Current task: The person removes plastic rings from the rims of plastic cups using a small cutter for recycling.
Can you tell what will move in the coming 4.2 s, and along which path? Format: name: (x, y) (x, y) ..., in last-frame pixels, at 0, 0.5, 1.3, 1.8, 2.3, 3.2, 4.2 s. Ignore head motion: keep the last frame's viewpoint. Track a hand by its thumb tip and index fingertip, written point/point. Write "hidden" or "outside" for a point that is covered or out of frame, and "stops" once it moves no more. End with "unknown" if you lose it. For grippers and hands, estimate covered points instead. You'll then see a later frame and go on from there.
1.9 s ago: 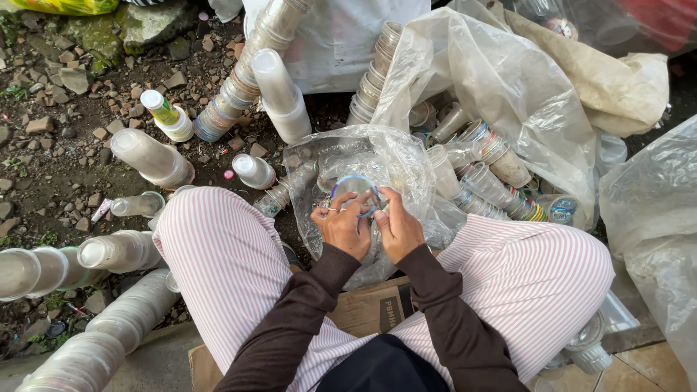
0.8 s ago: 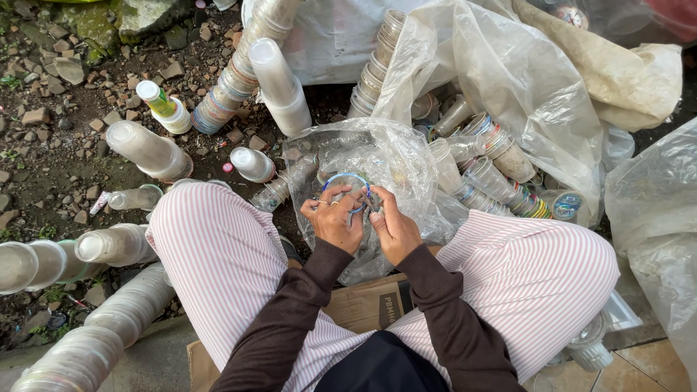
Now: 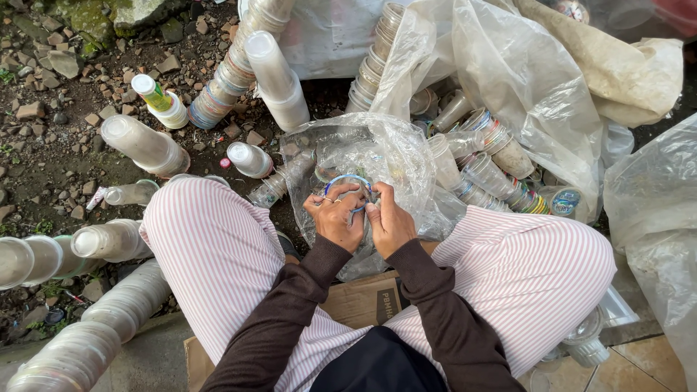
clear plastic cup with blue rim: (347, 194) (340, 189) (347, 187) (337, 186) (340, 181) stops
red and black utility cutter: (376, 207) (375, 210) (388, 231) (372, 214) (375, 213) stops
left hand: (364, 199)/(361, 211) (357, 194)/(355, 205) (362, 204)/(359, 207) (354, 202)/(357, 185) (353, 200)/(358, 193) (350, 197)/(359, 195) (348, 198)/(354, 199)
right hand: (371, 205)/(372, 189) (371, 209)/(366, 182) (384, 197)/(372, 183) (364, 215)/(364, 182) (368, 212)/(365, 178) (370, 205)/(366, 179) (363, 208)/(360, 187)

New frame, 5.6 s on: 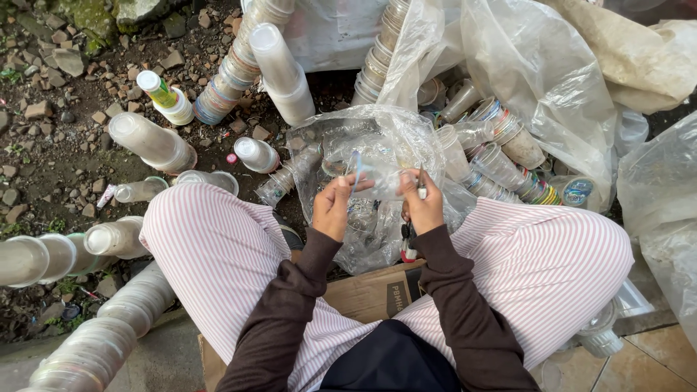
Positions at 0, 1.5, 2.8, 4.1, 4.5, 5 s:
clear plastic cup with blue rim: (378, 177) (374, 185) (348, 180) (338, 176) stops
red and black utility cutter: (409, 222) (410, 206) (379, 209) (376, 208) (381, 202) (374, 206)
left hand: (341, 179)/(364, 176) (368, 197)/(351, 182) (356, 188)/(352, 193) (353, 187)/(350, 191) (354, 185)/(350, 190) (359, 186)/(356, 188)
right hand: (407, 175)/(403, 172) (395, 187)/(400, 195) (368, 205)/(371, 183) (362, 205)/(358, 186) (374, 197)/(368, 177) (366, 205)/(369, 182)

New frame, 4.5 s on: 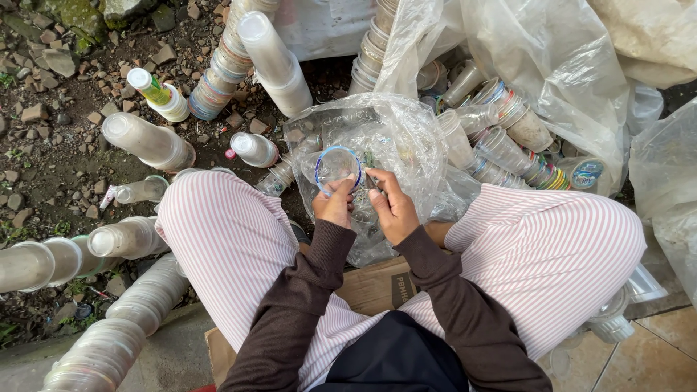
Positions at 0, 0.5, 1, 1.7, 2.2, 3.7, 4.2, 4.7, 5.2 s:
clear plastic cup with blue rim: (338, 170) (341, 172) (347, 174) (349, 173) (350, 178) (372, 183) (390, 189) (363, 178) (366, 186)
red and black utility cutter: (381, 196) (374, 199) (386, 190) (380, 198) (381, 198) (403, 192) (421, 183) (411, 199) (399, 205)
left hand: (354, 179)/(350, 184) (359, 180)/(356, 182) (366, 181)/(360, 189) (364, 181)/(360, 193) (369, 184)/(361, 193) (362, 179)/(345, 158) (386, 200)/(363, 157) (382, 192)/(367, 199) (369, 187)/(369, 200)
right hand: (374, 191)/(367, 171) (366, 199)/(368, 175) (378, 186)/(375, 165) (377, 199)/(374, 167) (374, 199)/(373, 169) (389, 183)/(397, 181) (406, 182)/(412, 168) (374, 204)/(383, 163) (367, 222)/(374, 170)

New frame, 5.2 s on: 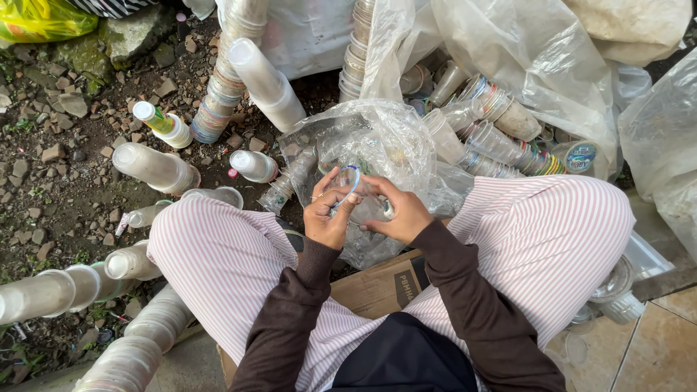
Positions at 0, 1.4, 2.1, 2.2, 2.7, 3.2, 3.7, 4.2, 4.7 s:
clear plastic cup with blue rim: (355, 194) (370, 182) (372, 184) (363, 179) (334, 176) (337, 181) (339, 186) (344, 187) (352, 190)
red and black utility cutter: (389, 209) (410, 213) (414, 219) (419, 229) (400, 233) (370, 206) (373, 204) stops
left hand: (357, 195)/(359, 207) (377, 207)/(375, 201) (362, 206)/(363, 202) (360, 199)/(357, 201) (346, 192)/(349, 190) (350, 194)/(354, 189) (355, 201)/(358, 200) (360, 201)/(360, 203) (366, 207)/(364, 208)
right hand: (359, 229)/(362, 178) (386, 187)/(397, 193) (393, 177)/(399, 185) (391, 178)/(399, 177) (391, 184)/(372, 183) (366, 202)/(359, 168) (369, 202)/(362, 176) (369, 201)/(364, 173) (370, 203)/(373, 188)

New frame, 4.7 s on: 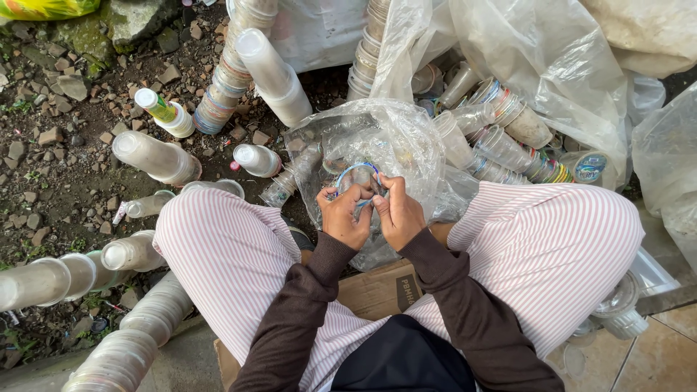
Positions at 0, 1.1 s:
clear plastic cup with blue rim: (358, 184) (344, 184)
left hand: (373, 202)/(371, 203) (348, 201)/(360, 183)
right hand: (376, 198)/(380, 183) (375, 202)/(367, 178)

